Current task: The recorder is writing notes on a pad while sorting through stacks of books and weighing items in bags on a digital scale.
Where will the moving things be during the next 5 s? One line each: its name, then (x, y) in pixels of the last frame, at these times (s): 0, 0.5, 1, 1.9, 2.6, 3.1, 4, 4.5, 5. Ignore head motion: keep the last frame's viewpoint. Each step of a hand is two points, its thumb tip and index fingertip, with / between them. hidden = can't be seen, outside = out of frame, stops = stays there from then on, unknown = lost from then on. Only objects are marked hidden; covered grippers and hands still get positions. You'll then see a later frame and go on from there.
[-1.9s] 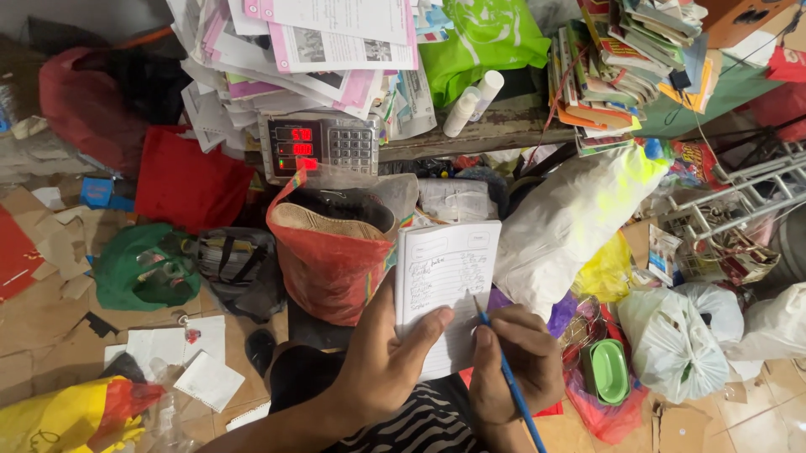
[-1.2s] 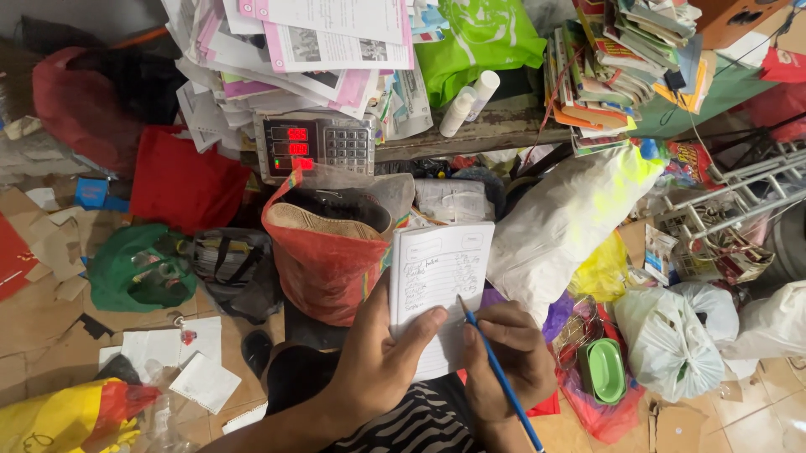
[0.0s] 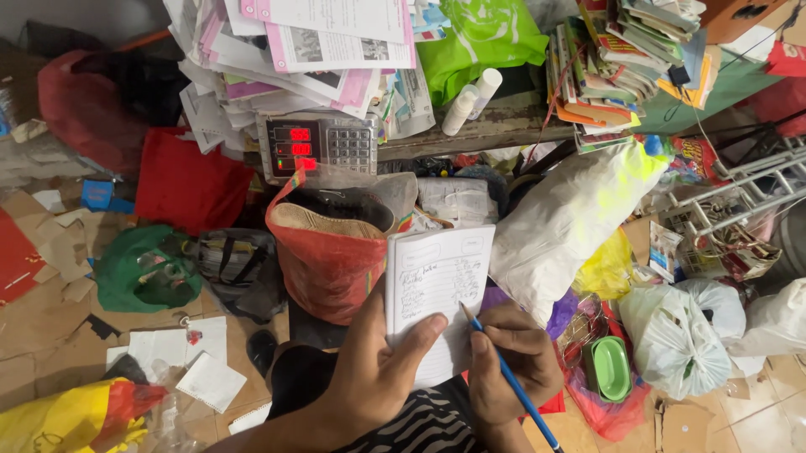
white lined notepad: (437, 299) (435, 306) (435, 318) (427, 319) (426, 322) (432, 325) (354, 322) (219, 311) (59, 306)
blue pen: (509, 376) (507, 386) (508, 395) (510, 393) (515, 397) (504, 404) (475, 282) hidden hidden
red woven sack: (335, 252) (335, 252) (335, 252) (335, 252) (335, 252) (335, 252) (335, 252) (335, 252) (301, 232)
left hand: (434, 323)/(428, 271) (436, 329)/(434, 281) (436, 341)/(435, 291) (433, 342)/(427, 288) (431, 345)/(427, 287) (434, 347)/(431, 292) (353, 329)/(351, 296) (221, 314)/(220, 295) (54, 306)/(47, 290)
right hand: (478, 331)/(492, 333) (476, 338)/(489, 343) (483, 345)/(494, 351) (485, 345)/(493, 352) (488, 350)/(497, 358) (474, 359)/(489, 359) (445, 275)/(426, 288) (296, 364)/(284, 349) (332, 242)/(338, 197)

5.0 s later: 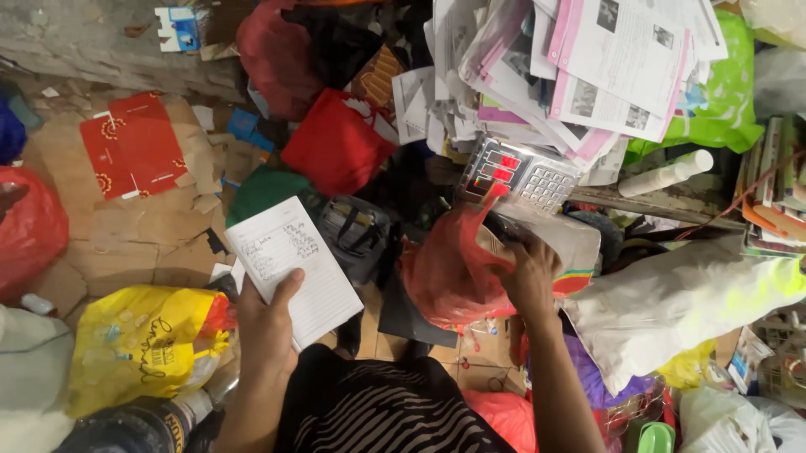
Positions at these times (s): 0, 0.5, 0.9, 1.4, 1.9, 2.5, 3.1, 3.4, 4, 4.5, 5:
white lined notepad: (295, 272) (281, 275) (301, 281) (374, 273) (451, 271) (483, 260) (485, 294) (499, 297) (508, 296) (468, 300) (379, 322)
red woven sack: (485, 267) (473, 270) (469, 275) (497, 273) (562, 333) (595, 376) (530, 355) (517, 347) (538, 348) (525, 344) (534, 306)
left hand: (297, 274)/(284, 251) (284, 276)/(273, 253) (304, 281)/(295, 260) (380, 279)/(370, 257) (457, 276)/(447, 254) (492, 266)/(477, 242) (495, 297)/(479, 277) (507, 299)/(492, 279) (516, 298)/(500, 277) (476, 305)/(460, 286) (384, 323)/(367, 303)
right hand: (487, 274)/(510, 237) (498, 248)/(506, 242) (484, 240)/(485, 249) (498, 298)/(494, 299) (537, 373)/(535, 380) (571, 400)/(581, 410) (510, 375)/(510, 387) (494, 378)/(494, 373) (531, 371)/(534, 379) (535, 377)/(537, 381) (518, 292)/(524, 284)

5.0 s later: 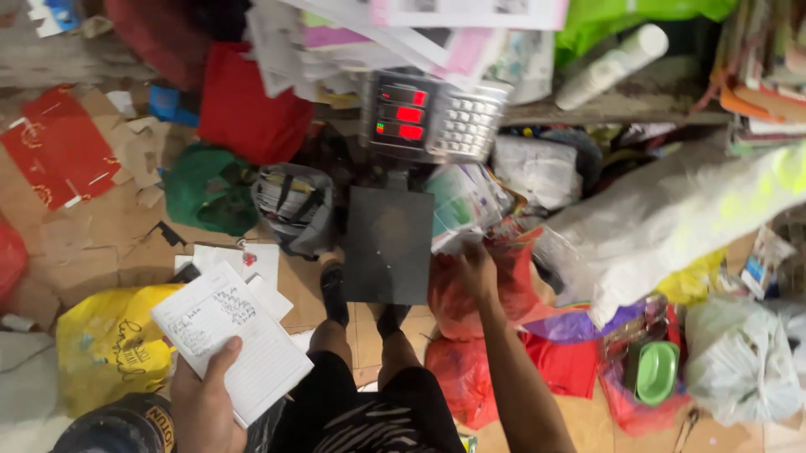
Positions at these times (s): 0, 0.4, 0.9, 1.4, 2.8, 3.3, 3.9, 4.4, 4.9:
white lined notepad: (233, 342) (150, 361) (134, 342) (134, 330) (133, 314) (128, 316) (126, 313) (127, 315) (118, 311)
digital platform scale: (435, 118) (446, 118) (439, 118) (440, 145) (461, 153) (458, 134) (454, 153) (442, 161) (452, 159)
left hand: (233, 344)/(220, 320) (151, 357)/(142, 345) (135, 340)/(127, 330) (132, 324)/(129, 319) (127, 312)/(130, 300) (124, 313)/(127, 302) (124, 312)/(120, 299) (125, 315)/(129, 302) (115, 309)/(116, 295)
right hand: (464, 253)/(473, 242) (413, 148)/(420, 135) (436, 146)/(434, 136) (419, 180)/(424, 174) (462, 183)/(457, 175) (452, 161)/(454, 154) (440, 178)/(450, 174) (434, 188)/(444, 181) (438, 185)/(449, 183)

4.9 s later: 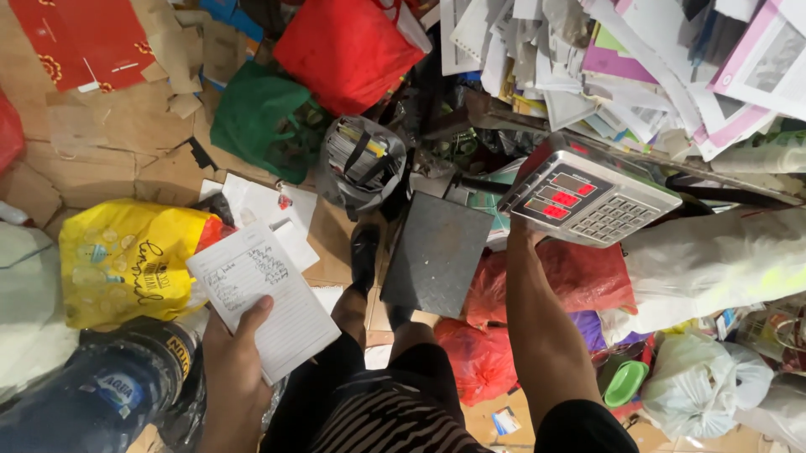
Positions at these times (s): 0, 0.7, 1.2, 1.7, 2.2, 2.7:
white lined notepad: (263, 303) (269, 287) (272, 281) (280, 284) (277, 297) (415, 300)
digital platform scale: (589, 195) (582, 176) (597, 196) (567, 188) (565, 204) (565, 204)
left hand: (267, 304)/(254, 281) (273, 287)/(261, 265) (273, 279)/(258, 257) (281, 285)/(270, 260) (278, 302)/(269, 275) (421, 308)/(411, 271)
right hand: (523, 197)/(532, 197) (518, 182)/(533, 176) (519, 194)/(534, 190) (502, 200)/(512, 197) (481, 231)/(497, 225) (491, 354)/(488, 348)

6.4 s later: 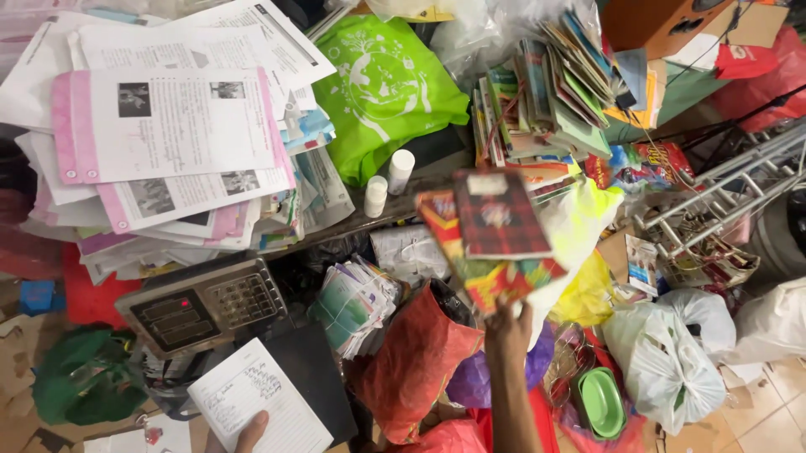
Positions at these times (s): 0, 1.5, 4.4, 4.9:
white lined notepad: hidden outside (245, 413) outside
thin books with colorful and plaid covers: (489, 237) (334, 434) (304, 355) (304, 355)
book bundle tied with red string: (569, 82) (569, 82) (578, 187) (381, 391)
right hand: (501, 301)/(509, 294) (350, 448)/(356, 443) (599, 177)/(605, 174) (410, 376)/(411, 380)

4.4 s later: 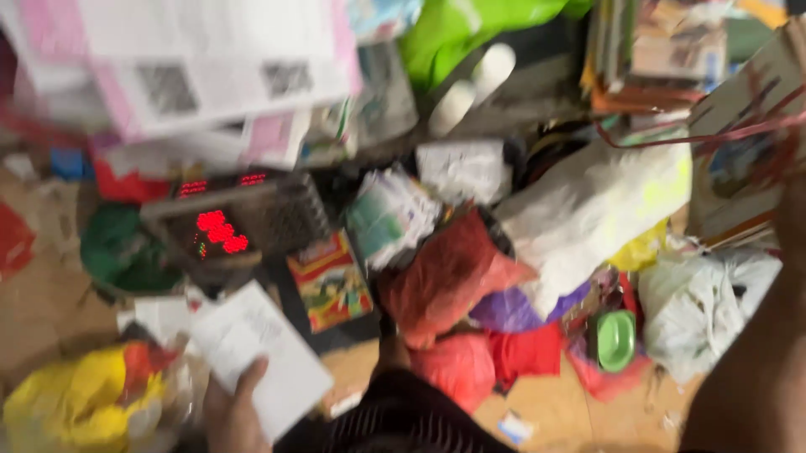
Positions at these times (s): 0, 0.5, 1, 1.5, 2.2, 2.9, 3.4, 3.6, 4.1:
white lined notepad: (258, 359) (153, 450) outside outside (243, 397) (252, 398) (257, 385) (226, 412) outside
book bundle tied with red string: (749, 145) (401, 341) (330, 303) (328, 294) stops
green Bahasa Indonesia textbook: hidden hidden (661, 44) (661, 44) (661, 44) (660, 34) (558, 167) (511, 232) (379, 352)
left hand: (263, 393)/(247, 364) outside/(147, 430) outside outside (241, 400)/(222, 373) (261, 403)/(232, 376) (258, 390)/(241, 364) (229, 417)/(218, 387) outside
right hand: (783, 135)/(788, 131) (440, 326)/(440, 329) (383, 317)/(384, 317) (449, 357)/(446, 358) (594, 180)/(586, 178) (622, 85)/(616, 92) (545, 224)/(559, 217) (515, 292)/(524, 276) (403, 329)/(410, 320)

